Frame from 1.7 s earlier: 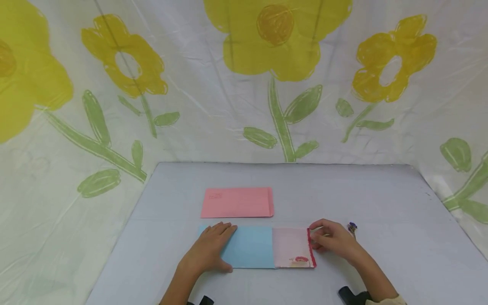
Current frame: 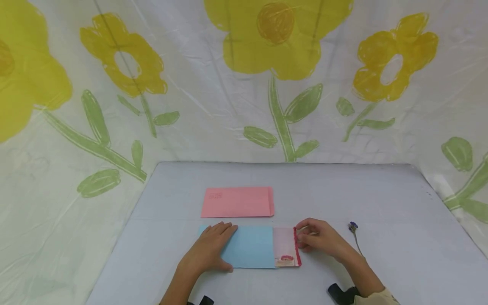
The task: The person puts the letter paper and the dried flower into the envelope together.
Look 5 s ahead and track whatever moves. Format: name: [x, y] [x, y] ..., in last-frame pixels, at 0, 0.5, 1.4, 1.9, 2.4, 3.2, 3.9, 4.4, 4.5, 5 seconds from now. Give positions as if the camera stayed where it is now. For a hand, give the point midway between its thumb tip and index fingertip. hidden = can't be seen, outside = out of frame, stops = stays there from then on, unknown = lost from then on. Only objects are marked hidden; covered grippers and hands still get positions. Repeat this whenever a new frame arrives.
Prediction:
pink letter paper with red border: [285, 247] [284, 248] [280, 247] [279, 248] [277, 248] [277, 248] [274, 250] hidden hidden hidden
right hand: [295, 233] [290, 234] [285, 233] [282, 233] [280, 233] [276, 235] [273, 234] [270, 235] [269, 235] [283, 227]

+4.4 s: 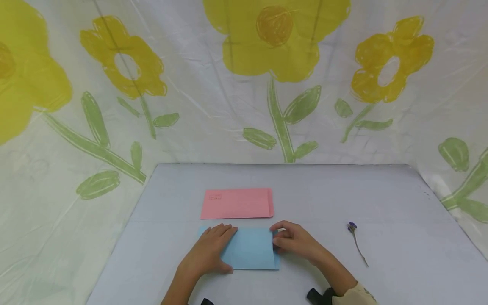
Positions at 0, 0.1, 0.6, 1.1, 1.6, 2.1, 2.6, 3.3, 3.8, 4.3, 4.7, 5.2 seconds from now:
dried purple flower with thin stem: [355, 241] [355, 241] [355, 241] [355, 241] [355, 242] [334, 238] [326, 236] [316, 236] [302, 239] [296, 245] [289, 242] [280, 245]
right hand: [269, 236] [269, 236] [283, 227] [340, 214] [344, 220] [329, 221] [326, 223] [318, 224] [304, 230] [296, 232] [290, 234] [281, 240]

